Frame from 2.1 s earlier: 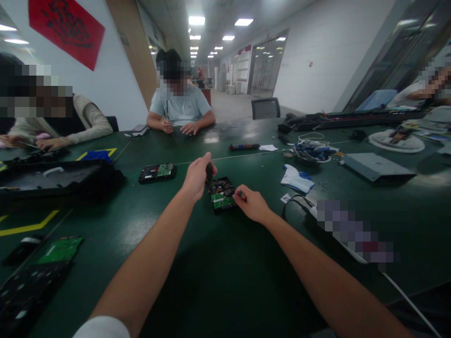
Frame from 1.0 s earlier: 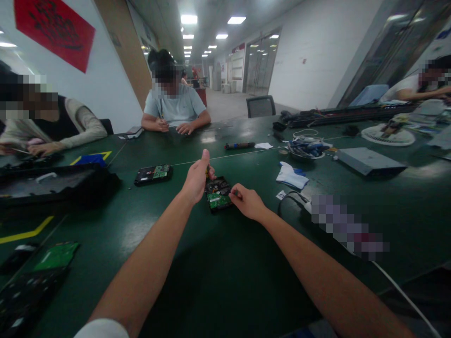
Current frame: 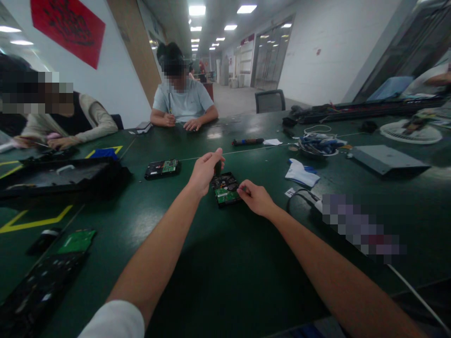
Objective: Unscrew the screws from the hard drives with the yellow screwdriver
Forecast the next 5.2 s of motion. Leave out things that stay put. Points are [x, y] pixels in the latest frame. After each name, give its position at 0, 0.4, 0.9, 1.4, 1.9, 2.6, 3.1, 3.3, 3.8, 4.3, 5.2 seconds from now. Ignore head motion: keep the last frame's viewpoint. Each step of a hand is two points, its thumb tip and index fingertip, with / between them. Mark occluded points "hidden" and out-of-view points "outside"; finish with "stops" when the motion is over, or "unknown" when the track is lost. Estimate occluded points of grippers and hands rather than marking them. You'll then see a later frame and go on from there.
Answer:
yellow and black screwdriver: [218, 169] [215, 168] [215, 169] [217, 168] [218, 170] [214, 168] [216, 170] [217, 170] [218, 170] [221, 168] [210, 160]
left hand: [224, 146]/[223, 161] [216, 142]/[216, 164] [219, 144]/[218, 161] [220, 144]/[220, 161] [225, 149]/[222, 162] [214, 144]/[215, 159] [222, 150]/[219, 160] [224, 152]/[223, 162] [226, 149]/[221, 163] [221, 143]/[222, 166] [220, 144]/[220, 164]
right hand: [239, 190]/[239, 192] [239, 190]/[240, 192] [239, 191]/[239, 192] [240, 190]/[240, 192] [240, 189]/[241, 189] [242, 188]/[241, 189] [248, 181]/[246, 184] [270, 172]/[268, 172] [257, 183]/[252, 183] [250, 186]/[246, 186] [251, 189]/[250, 190]

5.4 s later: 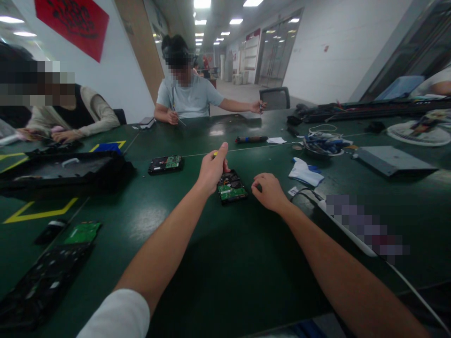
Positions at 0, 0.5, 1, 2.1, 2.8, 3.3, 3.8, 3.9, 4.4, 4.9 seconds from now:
yellow and black screwdriver: [216, 156] [205, 153] [205, 153] [212, 173] [193, 188] [194, 189] [197, 149] [197, 147] [212, 152] [214, 155]
black hard drive with green circuit board: [232, 188] [232, 188] [224, 189] [225, 190] [222, 192] [222, 196] [221, 195] [221, 196] [228, 194] [227, 195]
left hand: [228, 140]/[226, 161] [218, 135]/[215, 156] [217, 138]/[215, 156] [229, 170]/[215, 185] [220, 175]/[207, 186] [225, 170]/[216, 182] [204, 152]/[200, 148] [207, 149]/[202, 147] [220, 156]/[219, 145] [221, 158]/[220, 148]
right hand: [254, 187]/[253, 189] [224, 193]/[223, 195] [226, 189]/[224, 191] [234, 188]/[236, 180] [236, 191]/[241, 181] [220, 212]/[220, 189] [223, 211]/[216, 193] [223, 211]/[215, 193] [230, 210]/[224, 192] [230, 210]/[224, 193]

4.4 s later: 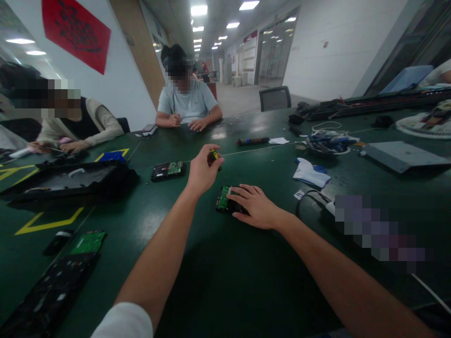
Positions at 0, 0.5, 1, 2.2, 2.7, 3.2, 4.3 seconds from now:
left hand: [221, 160]/[219, 150] [223, 163]/[221, 153] [226, 165]/[226, 154] [225, 161]/[228, 154] [226, 160]/[223, 152] stops

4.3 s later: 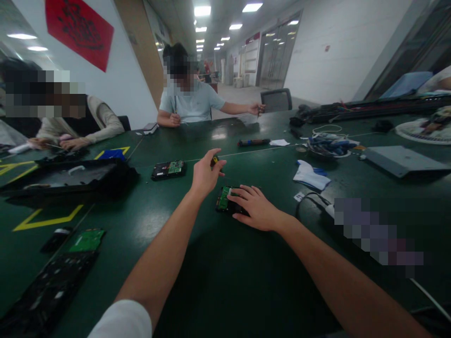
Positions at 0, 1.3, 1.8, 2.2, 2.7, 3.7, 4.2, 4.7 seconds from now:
yellow and black screwdriver: [214, 161] [225, 171] [221, 168] [222, 169] [220, 168] [221, 169] stops
left hand: [223, 161]/[222, 150] [230, 159]/[229, 160] [224, 156]/[225, 160] stops

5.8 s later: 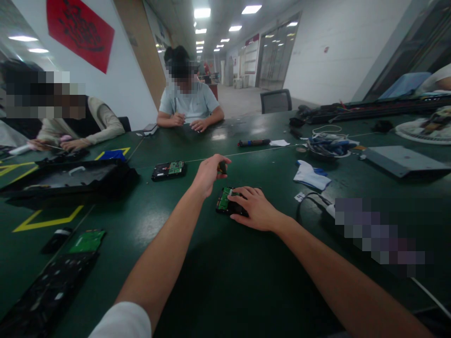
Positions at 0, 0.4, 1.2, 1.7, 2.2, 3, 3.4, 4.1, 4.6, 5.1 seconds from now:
left hand: [224, 158]/[229, 162] [227, 159]/[231, 164] [231, 161]/[233, 166] [227, 159]/[230, 164] [228, 159]/[233, 164] [230, 161]/[234, 166] [229, 159]/[231, 163] [231, 160]/[234, 163] stops

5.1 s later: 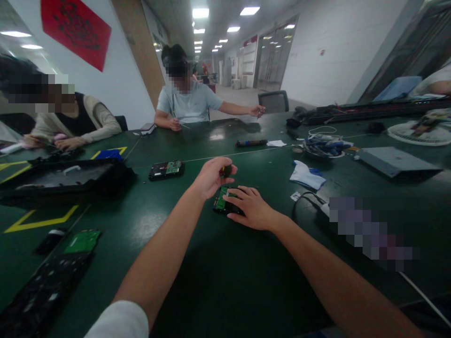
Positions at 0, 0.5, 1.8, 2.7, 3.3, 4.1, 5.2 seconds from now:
yellow and black screwdriver: [226, 172] [225, 169] [231, 166] [231, 170] [239, 165] [229, 163] [235, 164]
left hand: [231, 161]/[232, 162] [226, 157]/[227, 161] [233, 154]/[235, 158] [231, 163]/[233, 154] [240, 170]/[241, 157] [238, 167]/[232, 156] [237, 165]/[239, 155]

